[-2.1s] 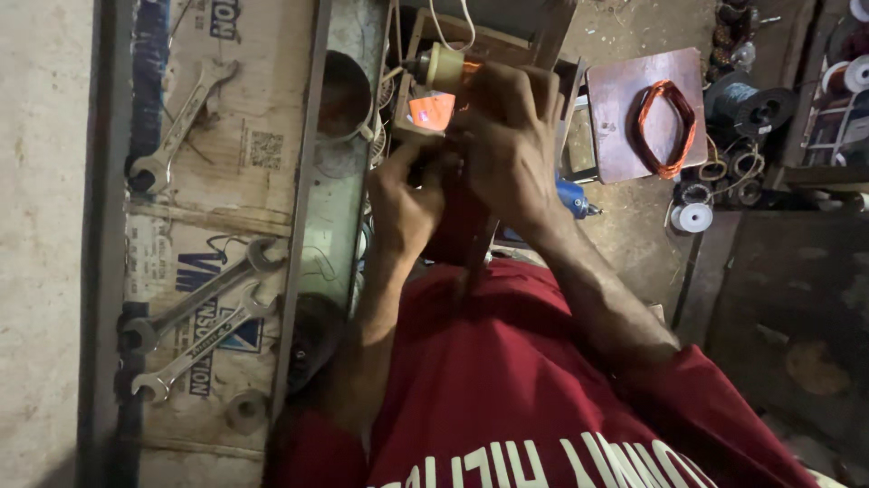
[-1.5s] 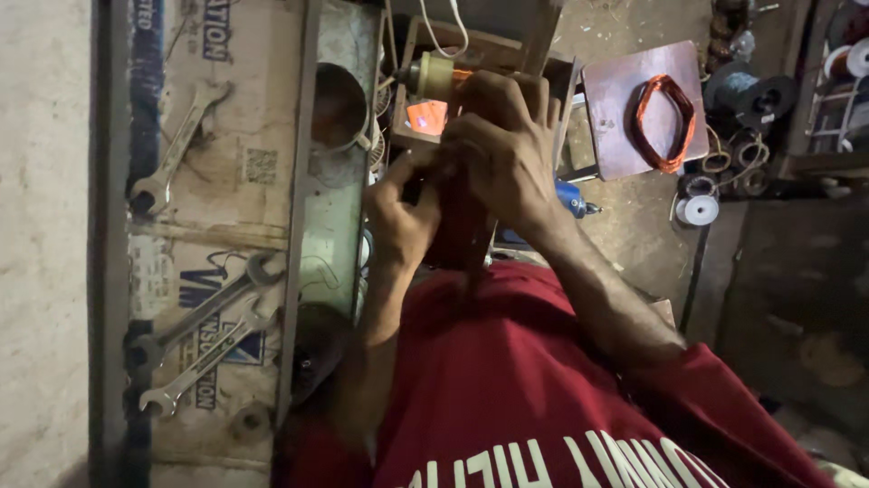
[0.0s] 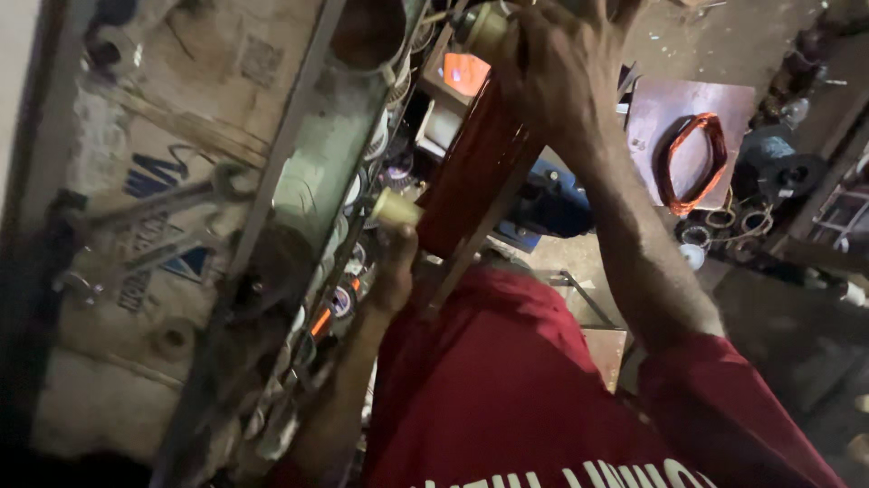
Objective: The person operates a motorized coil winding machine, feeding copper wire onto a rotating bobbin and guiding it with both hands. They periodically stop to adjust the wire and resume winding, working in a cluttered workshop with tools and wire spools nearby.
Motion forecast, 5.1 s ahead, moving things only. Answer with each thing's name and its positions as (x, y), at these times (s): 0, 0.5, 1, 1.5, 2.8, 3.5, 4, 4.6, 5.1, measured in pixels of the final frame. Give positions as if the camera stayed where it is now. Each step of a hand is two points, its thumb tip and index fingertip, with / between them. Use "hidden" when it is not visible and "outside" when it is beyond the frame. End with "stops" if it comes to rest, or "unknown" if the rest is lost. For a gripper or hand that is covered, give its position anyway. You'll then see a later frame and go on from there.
wooden winding former with copper coil: (482, 163) (481, 159) (504, 152) (510, 158) (523, 126) (524, 142) (504, 151) (516, 127) (517, 132)
winding machine crank handle: (597, 235) (597, 235) (555, 246) (550, 262) (608, 206) (666, 214) (546, 289) (577, 242) (637, 197)
left hand: (407, 234)/(419, 218) (411, 234)/(420, 218) (413, 283)/(418, 277) (362, 325)/(367, 327) (375, 309)/(382, 312) (389, 288)/(395, 283) (386, 295)/(393, 301) (380, 293)/(387, 298) (382, 287)/(391, 284)
right hand: (520, 32)/(515, 19) (540, 47)/(531, 32) (558, 236)/(582, 214) (531, 231)/(589, 227) (586, 160)/(596, 162) (734, 146)/(703, 153) (583, 265)/(578, 259) (566, 199)/(578, 187) (696, 147)/(684, 139)

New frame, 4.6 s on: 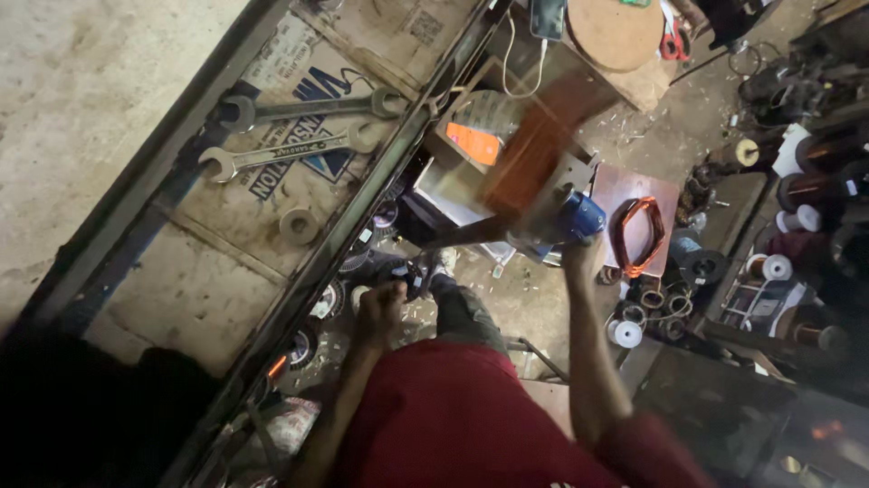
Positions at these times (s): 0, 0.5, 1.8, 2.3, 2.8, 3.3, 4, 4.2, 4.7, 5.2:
winding machine crank handle: (587, 247) (639, 208) (656, 213) (599, 272) (568, 265) (617, 218) (608, 215) (564, 276) (607, 227) (636, 214)
left hand: (404, 285)/(403, 297) (402, 282)/(404, 287) (409, 272)/(405, 292) (410, 273)/(403, 292) (407, 275)/(394, 295) (406, 276)/(407, 280) (408, 277)/(402, 291) (410, 273)/(402, 292) (407, 277)/(408, 281) (406, 274)/(408, 280)
right hand: (569, 223)/(579, 212) (672, 183)/(663, 177) (689, 191)/(678, 184) (653, 259)/(643, 267) (572, 258)/(569, 252) (634, 184)/(632, 183) (619, 186)/(615, 187) (575, 268)/(570, 269) (601, 191)/(612, 190) (682, 191)/(677, 184)

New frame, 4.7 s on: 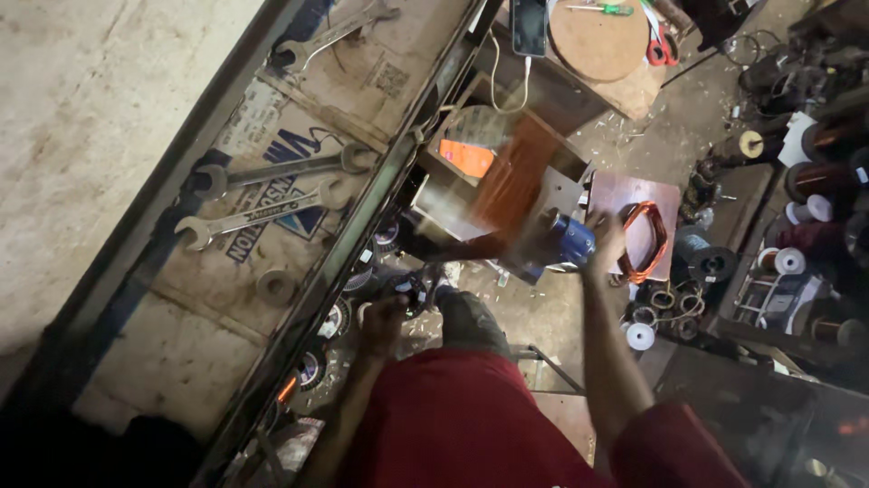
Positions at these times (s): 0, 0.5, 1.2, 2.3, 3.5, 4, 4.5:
winding machine crank handle: (600, 241) (628, 228) (626, 224) (560, 294) (617, 256) (597, 239) (562, 273)
left hand: (404, 301)/(407, 305) (403, 299)/(406, 305) (403, 299)/(407, 305) (407, 299)/(406, 313) (404, 295)/(402, 309) (413, 281)/(410, 298) (434, 253)/(425, 274)
right hand: (591, 206)/(603, 204) (671, 203)/(666, 197) (658, 192)/(652, 195) (569, 273)/(564, 272) (678, 219)/(666, 220) (589, 217)/(594, 218) (570, 260)/(579, 248)

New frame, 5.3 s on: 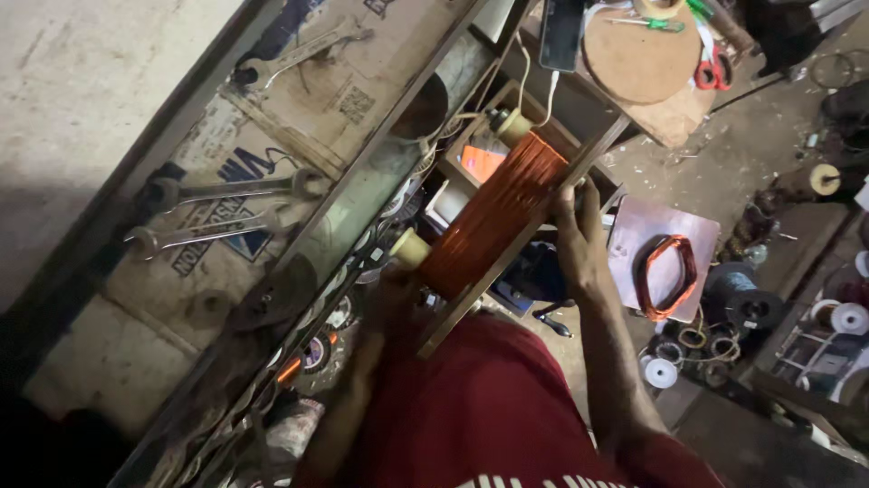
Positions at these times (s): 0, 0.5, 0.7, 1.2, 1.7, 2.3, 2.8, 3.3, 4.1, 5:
short piece of thin tie wire: hidden hidden hidden hidden hidden (750, 292) (657, 343) (629, 309) (650, 299) (628, 263)
left hand: (426, 281)/(423, 288) (401, 128)/(399, 109) (423, 104)/(416, 85) (420, 138)/(407, 112) (435, 116)/(423, 77) (529, 213)/(533, 202) (660, 313)/(662, 309) (629, 304)/(637, 295) (636, 310)/(642, 301) (559, 293)/(558, 281)
right hand: (565, 189)/(566, 170) (577, 150)/(570, 153) (534, 112)/(531, 115) (451, 106)/(451, 89) (466, 93)/(465, 83) (751, 304)/(746, 301) (653, 361)/(655, 366) (617, 334)/(611, 342) (654, 318)/(674, 294) (655, 337)/(646, 321)

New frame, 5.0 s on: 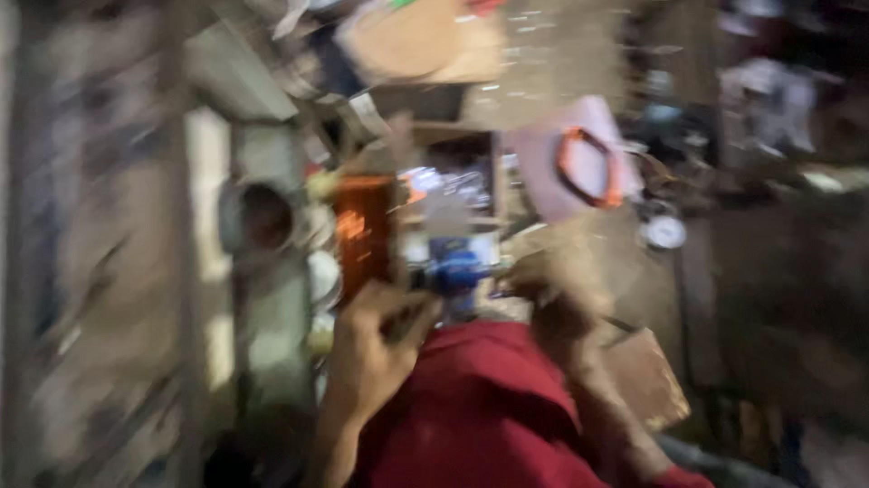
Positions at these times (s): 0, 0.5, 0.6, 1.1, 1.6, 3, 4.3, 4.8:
wooden winding former with copper coil: (369, 251) (374, 262) (377, 262) (375, 261) (373, 259) (353, 258) (370, 180) (389, 181)
short piece of thin tie wire: (465, 243) (456, 231) (436, 231) (378, 233) (372, 233) hidden hidden hidden
left hand: (430, 312)/(423, 302) (347, 249)/(337, 225) (345, 253)/(335, 229) (339, 244)/(334, 220) (339, 257)/(338, 224) (327, 266)/(304, 240) unknown
right hand: (532, 282)/(513, 278) (472, 229)/(470, 226) (454, 226)/(450, 222) (405, 226)/(400, 221) (399, 226)/(393, 223) (340, 260)/(327, 233) (341, 227)/(331, 196) (369, 249)/(358, 216)

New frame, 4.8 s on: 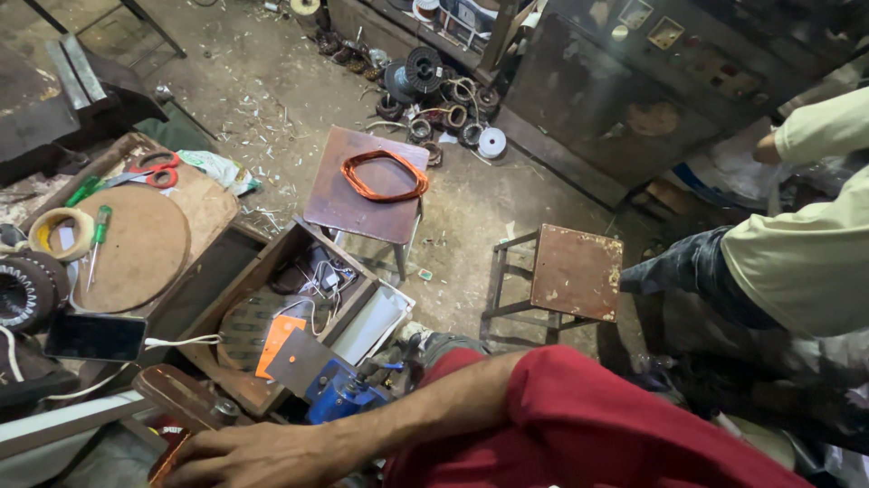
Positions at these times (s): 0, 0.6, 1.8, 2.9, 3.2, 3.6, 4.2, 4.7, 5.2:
wooden winding former with copper coil: (190, 441) (216, 487) outside (278, 460) (277, 452) (274, 379) (273, 465) (287, 391) (284, 414)
winding machine crank handle: (403, 360) (403, 360) (403, 360) (385, 386) (351, 334) (355, 292) (382, 348) (389, 329) (329, 292)
right hand: outside (285, 415)/(257, 393) outside (352, 400)/(392, 387) (282, 332)/(327, 328) (309, 321)/(327, 306) (339, 337)/(341, 337) (366, 349)/(368, 344) (288, 288)/(298, 289)

